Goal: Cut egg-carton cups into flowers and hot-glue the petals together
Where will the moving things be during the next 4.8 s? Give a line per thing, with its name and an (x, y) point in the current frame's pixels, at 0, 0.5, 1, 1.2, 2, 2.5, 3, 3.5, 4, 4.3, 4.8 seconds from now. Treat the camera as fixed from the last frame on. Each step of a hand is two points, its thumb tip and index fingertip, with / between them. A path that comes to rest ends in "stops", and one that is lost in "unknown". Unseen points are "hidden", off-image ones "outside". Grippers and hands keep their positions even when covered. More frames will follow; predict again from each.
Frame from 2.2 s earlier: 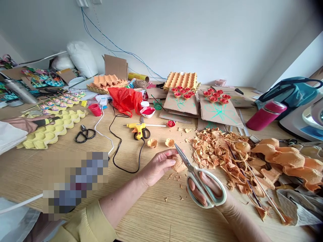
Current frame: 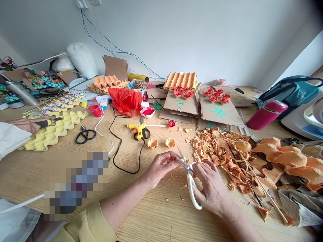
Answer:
white-handled scissors: (189, 172) (190, 175) (189, 175) (190, 175) (194, 168) (198, 162) (203, 160) (201, 162) (188, 170) stops
orange egg-carton cup: (180, 160) (181, 161) (178, 161) (177, 161) (181, 164) (180, 177) (183, 168) (183, 164) (172, 151) (172, 151) (172, 155)
left hand: (182, 162)/(182, 162) (183, 162)/(184, 163) (183, 164)/(183, 166) (182, 164)/(183, 166) (179, 163)/(179, 165) (187, 182)/(183, 169) (189, 182)/(188, 157) (187, 170)/(182, 153) (175, 156)/(171, 145) (176, 157)/(172, 146) (179, 160)/(173, 149)
right hand: (190, 181)/(194, 180) (189, 184)/(196, 186) (189, 184)/(196, 185) (190, 184)/(196, 185) (192, 174)/(201, 183) (187, 176)/(189, 168) (189, 172)/(191, 164) (188, 172)/(191, 167) (183, 178)/(187, 184) stops

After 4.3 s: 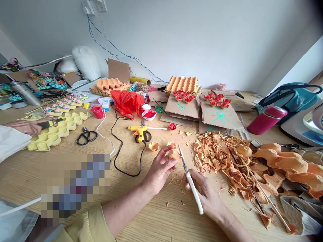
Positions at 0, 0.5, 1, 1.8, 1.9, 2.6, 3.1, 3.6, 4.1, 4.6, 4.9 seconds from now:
white-handled scissors: (188, 175) (188, 177) (188, 178) (189, 178) (189, 178) (190, 178) (195, 170) (190, 175) (191, 176) (192, 177) (196, 171)
orange egg-carton cup: (174, 155) (173, 158) (176, 162) (174, 160) (174, 160) (174, 158) (176, 157) (175, 156) (176, 156) stops
left hand: (178, 160)/(173, 149) (181, 163)/(175, 152) (184, 168)/(178, 157) (182, 167)/(177, 154) (182, 167)/(177, 153) (181, 164)/(174, 148) stops
right hand: (184, 182)/(187, 189) (184, 184)/(187, 189) (187, 187)/(186, 189) (187, 186)/(189, 191) (187, 186)/(189, 191) (187, 186)/(191, 193) (189, 179)/(192, 184) (186, 186)/(194, 187) (189, 187)/(199, 189) (191, 186)/(201, 191) (192, 180)/(199, 186)

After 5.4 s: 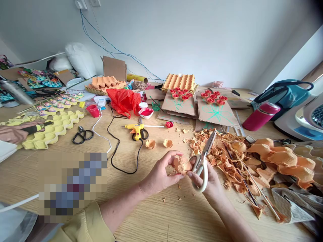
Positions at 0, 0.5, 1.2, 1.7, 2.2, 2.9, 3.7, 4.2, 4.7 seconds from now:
white-handled scissors: (203, 159) (198, 164) (192, 173) (192, 167) (185, 167) (185, 169) (186, 174) stops
orange egg-carton cup: (181, 165) (182, 178) (177, 165) (176, 159) (172, 153) (175, 159) (176, 161) (174, 161) (172, 161)
left hand: (185, 177)/(182, 157) (185, 181)/(186, 169) (173, 164)/(181, 156) (178, 160)/(174, 156) (175, 156)/(174, 155) (180, 162)/(178, 161) (180, 164)/(180, 165) (177, 165)/(178, 167) (174, 167)/(176, 168)
right hand: (186, 173)/(191, 165) (186, 179)/(188, 171) (195, 174)/(188, 189) (187, 173)/(191, 180) (186, 176)/(191, 176) (185, 180)/(190, 177) (187, 182)/(191, 183) stops

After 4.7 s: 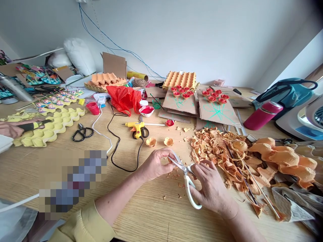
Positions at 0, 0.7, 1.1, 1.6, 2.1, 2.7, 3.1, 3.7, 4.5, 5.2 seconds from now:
white-handled scissors: (186, 173) (195, 161) (193, 162) (200, 160) (198, 161) (185, 169) stops
orange egg-carton cup: (173, 160) (177, 168) (179, 176) (181, 164) (180, 161) (170, 149) (169, 150) (172, 155) (172, 154) (169, 150)
left hand: (175, 165)/(177, 166) (179, 166)/(178, 161) (184, 177)/(183, 164) (186, 174)/(184, 156) (185, 169)/(180, 153) (174, 155)/(169, 142) (174, 156)/(170, 143) (179, 161)/(173, 149) (177, 160)/(172, 147) (174, 155)/(170, 144)
right hand: (185, 182)/(192, 180) (189, 171)/(192, 173) (183, 176)/(186, 170) (186, 171)/(190, 165) (185, 171)/(189, 167) (181, 176)/(186, 183) (179, 180)/(184, 183) (182, 180)/(182, 182) (185, 180)/(183, 183) (181, 178)/(186, 186)

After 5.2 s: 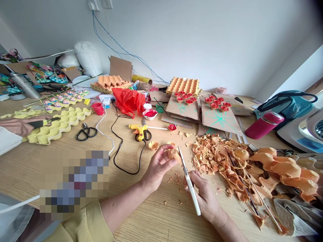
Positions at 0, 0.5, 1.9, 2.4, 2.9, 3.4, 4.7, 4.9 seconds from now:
white-handled scissors: (187, 177) (201, 165) (202, 165) (193, 169) (191, 170) (191, 171) stops
orange egg-carton cup: (173, 155) (181, 161) (181, 163) (178, 157) (175, 156) (176, 157) (181, 164) (181, 164)
left hand: (177, 160)/(173, 149) (183, 168)/(179, 155) (182, 163)/(178, 165) (178, 158)/(175, 158) (178, 159)/(176, 157) (180, 160)/(178, 159) (183, 165)/(183, 165) (183, 165)/(184, 166)
right hand: (184, 183)/(188, 192) (188, 176)/(189, 171) (193, 174)/(197, 172) (192, 177)/(197, 179) (190, 178)/(196, 178) (190, 178)/(195, 177) (191, 182)/(191, 176) (191, 183)/(192, 178)

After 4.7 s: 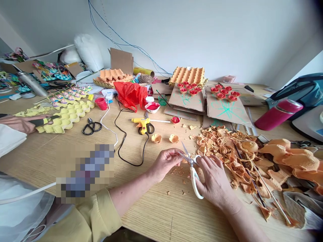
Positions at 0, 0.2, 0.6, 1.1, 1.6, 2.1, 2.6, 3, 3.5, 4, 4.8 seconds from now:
white-handled scissors: (192, 164) (193, 165) (193, 167) (193, 167) (193, 168) (192, 169) (197, 163) (204, 157) (202, 159) (204, 158) (195, 165)
orange egg-carton cup: (184, 156) (184, 156) (184, 157) (182, 156) (181, 156) (179, 156) (183, 158) (185, 169) (184, 165) (186, 160) (177, 147)
left hand: (185, 157)/(186, 157) (185, 157)/(187, 158) (186, 158)/(187, 159) (187, 159)/(186, 161) (184, 159)/(185, 161) (183, 160)/(185, 161) (183, 159)/(183, 156) (187, 170)/(184, 161) (192, 177)/(190, 155) (193, 170)/(187, 151) (179, 153)/(175, 141)
right hand: (194, 174)/(194, 168) (194, 175)/(195, 170) (195, 176)/(198, 176) (194, 177)/(197, 175) (194, 177)/(197, 176) (191, 178)/(198, 177) (195, 168)/(203, 176) (193, 169)/(196, 164) (190, 171)/(193, 165) (190, 169)/(194, 162) (191, 169)/(194, 177)

